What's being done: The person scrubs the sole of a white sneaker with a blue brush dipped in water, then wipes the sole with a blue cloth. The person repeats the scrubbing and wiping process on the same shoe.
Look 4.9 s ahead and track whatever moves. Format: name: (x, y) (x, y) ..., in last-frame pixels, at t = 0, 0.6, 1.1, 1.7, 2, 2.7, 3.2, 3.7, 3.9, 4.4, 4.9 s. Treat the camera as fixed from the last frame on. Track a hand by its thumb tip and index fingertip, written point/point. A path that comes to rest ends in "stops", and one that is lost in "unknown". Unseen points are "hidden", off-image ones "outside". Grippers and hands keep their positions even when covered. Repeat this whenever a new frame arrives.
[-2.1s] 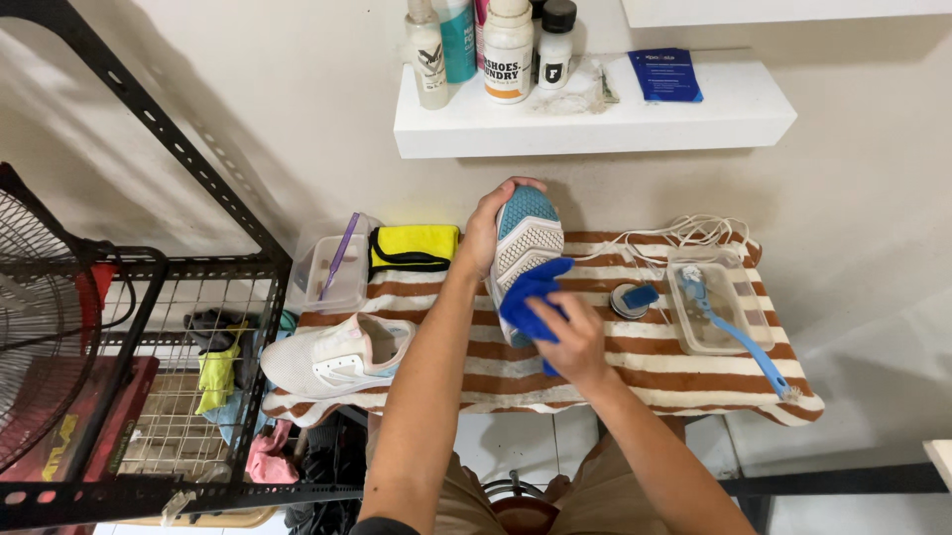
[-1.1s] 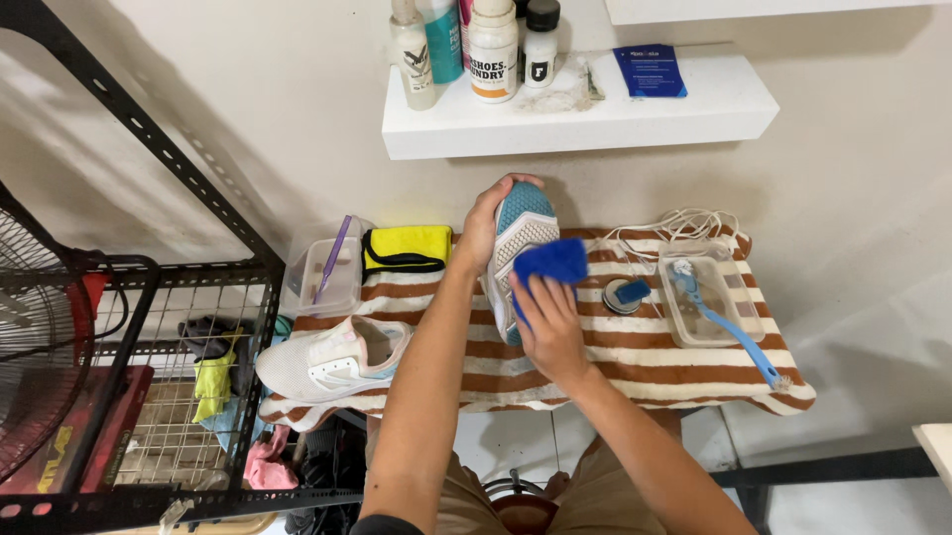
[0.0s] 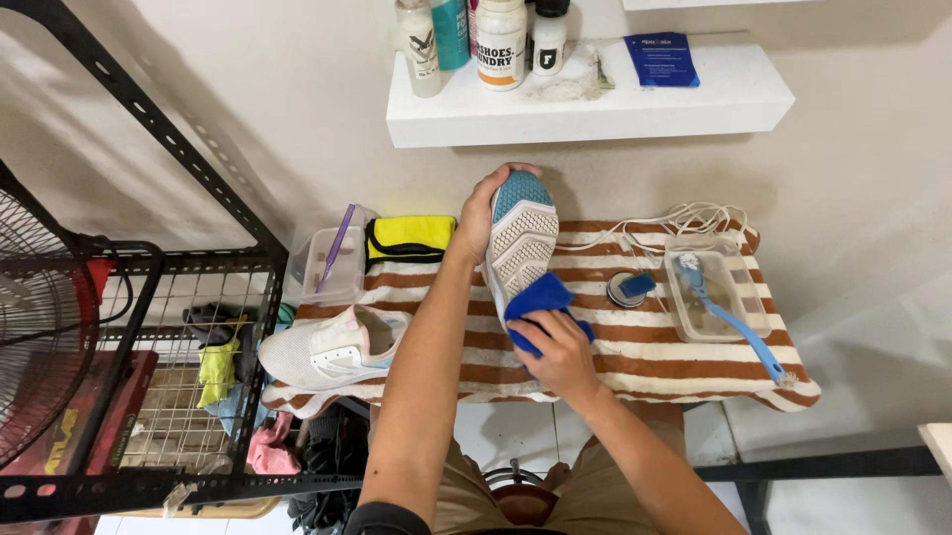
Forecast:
blue cloth: (544, 312) (545, 332) (547, 330) (546, 329) (543, 324) (553, 336) stops
left hand: (512, 175)/(541, 175) (507, 174)/(536, 174) (509, 174)/(538, 174) (504, 175)/(535, 175) (506, 176)/(537, 175) (501, 177)/(532, 177) (502, 179)/(531, 176) (495, 177)/(525, 175) (492, 176)/(521, 174) (489, 181)/(518, 178) (529, 277)/(500, 230)
right hand: (516, 341)/(511, 334) (514, 339)/(517, 323) (514, 333)/(521, 325) (505, 344)/(510, 334) (528, 314)/(537, 310) (550, 316)/(566, 315) (549, 316)/(564, 313) (551, 311)/(562, 307) (564, 310)/(575, 304) (553, 340)/(560, 326) (552, 332)/(564, 318)

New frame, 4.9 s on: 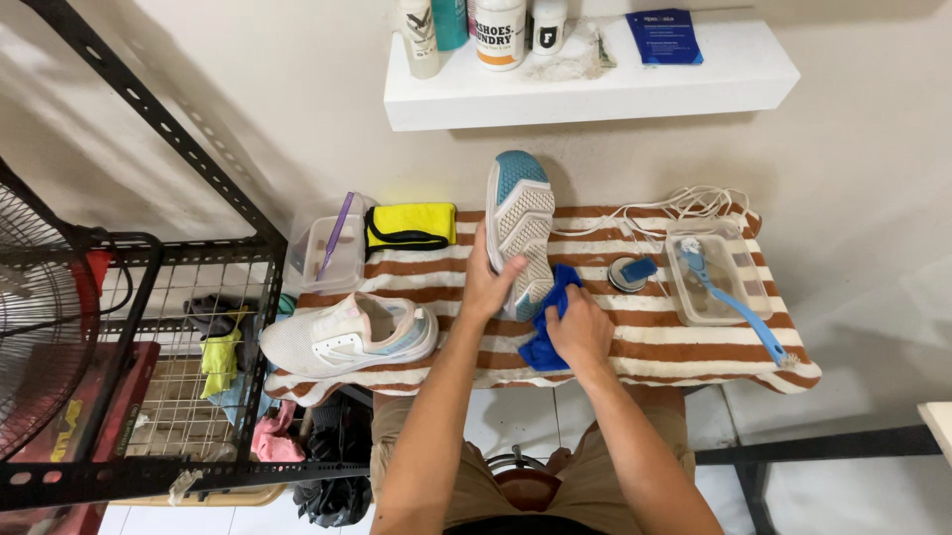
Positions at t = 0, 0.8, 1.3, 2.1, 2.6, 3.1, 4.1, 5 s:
white sneaker with teal-tipped sole: (519, 232) (497, 221) (508, 240) (525, 253) (514, 250) (508, 250) (512, 253) (515, 236)
blue cloth: (550, 320) (584, 193) (578, 225) stops
long-handled blue brush: (736, 305) (736, 305) (737, 301) (734, 295) (759, 281) (744, 298) (749, 285) (605, 345)
left hand: (531, 261)/(502, 215) (481, 215)/(486, 205) (496, 246)/(498, 233) (521, 272)/(509, 262) (510, 272)/(510, 264) (495, 265)/(507, 261) (503, 264)/(509, 265) (530, 246)/(515, 261)
right hand: (553, 317)/(565, 303) (552, 240)/(587, 208) (716, 296)/(726, 287) (728, 295)/(701, 273) (737, 273)/(718, 271) (723, 291)/(697, 275) (734, 283)/(714, 252) (579, 343)/(568, 293)

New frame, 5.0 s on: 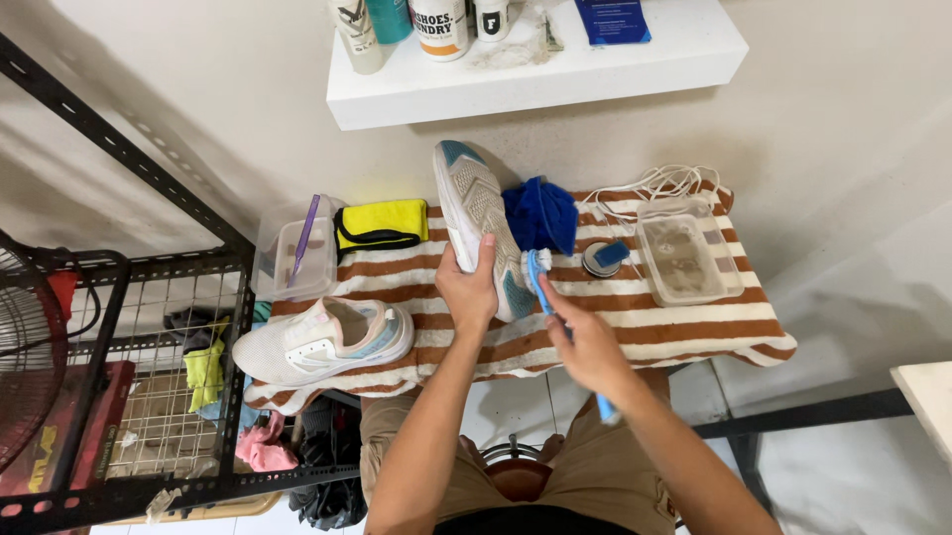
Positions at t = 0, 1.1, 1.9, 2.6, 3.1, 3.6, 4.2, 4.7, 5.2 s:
white sneaker with teal-tipped sole: (480, 230) (471, 230) (458, 222) (473, 217) (474, 217) (478, 216) (476, 218) stops
long-handled blue brush: (570, 336) (546, 320) (544, 340) (553, 331) (543, 347) (543, 336) (539, 356) (538, 329) (535, 363)
left hand: (496, 239)/(484, 255) (483, 233)/(477, 253) (468, 227)/(462, 248) (483, 216)/(478, 240) (484, 220)/(480, 244) (488, 220)/(484, 243) (487, 221)/(482, 244) (487, 220)/(480, 245) (479, 222)/(475, 249)
right hand: (550, 335)/(537, 285) (528, 315)/(519, 273) (527, 336)/(515, 296) (532, 326)/(524, 280) (530, 342)/(531, 295) (529, 326)/(537, 284) (527, 346)/(530, 307) (528, 326)/(525, 283) (525, 361)/(515, 321)

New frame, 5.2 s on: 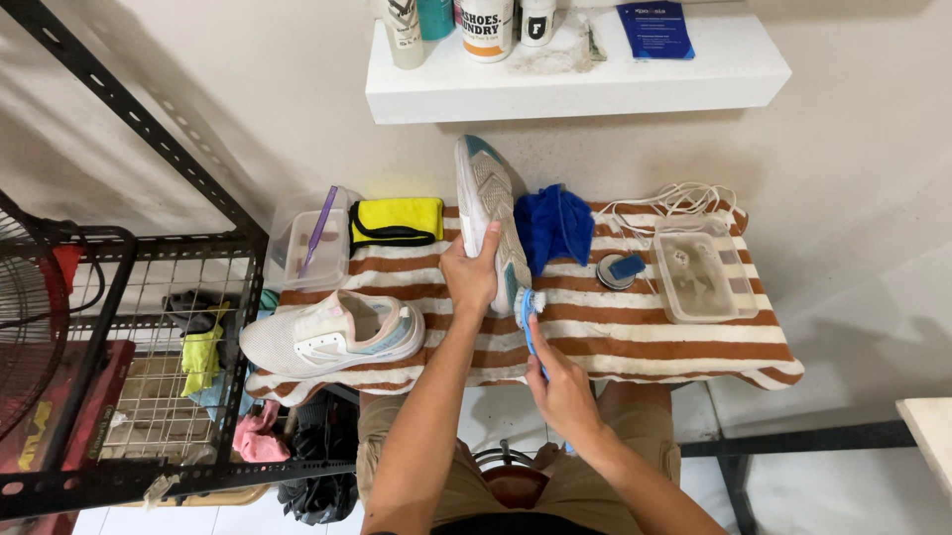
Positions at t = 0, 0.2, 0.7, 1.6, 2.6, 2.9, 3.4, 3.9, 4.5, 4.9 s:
white sneaker with teal-tipped sole: (491, 224) (494, 224) (494, 224) (490, 223) (489, 222) (489, 223) (491, 223) (486, 221) (467, 219) (464, 223)
long-handled blue brush: (546, 372) (551, 335) (547, 373) (551, 344) (543, 361) (542, 345) (548, 318) (546, 342) (550, 358) (555, 350)
left hand: (501, 226)/(494, 253) (509, 225)/(500, 253) (504, 224)/(497, 250) (509, 224)/(500, 250) (502, 226)/(493, 253) (502, 227)/(493, 253) (511, 228)/(499, 252) (497, 228)/(493, 251) (483, 226)/(482, 246) (477, 227)/(475, 242)
right hand: (535, 369)/(528, 328) (541, 330)/(539, 287) (538, 375)/(533, 336) (534, 341)/(529, 302) (532, 363)/(521, 321) (528, 351)/(519, 305) (537, 317)/(527, 275) (534, 347)/(529, 300) (540, 351)/(536, 306) (539, 342)/(540, 300)

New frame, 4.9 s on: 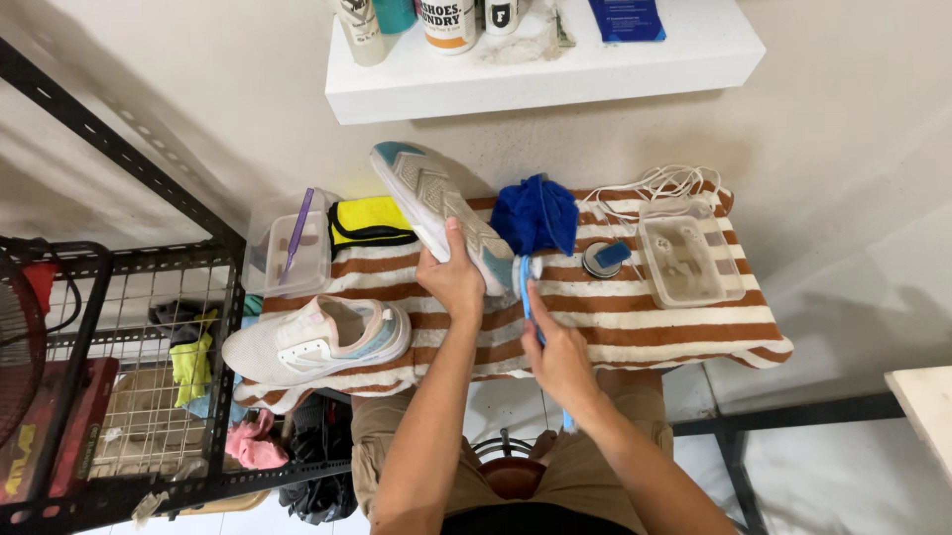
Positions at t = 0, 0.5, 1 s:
long-handled blue brush: (543, 343) (533, 362) (542, 343)

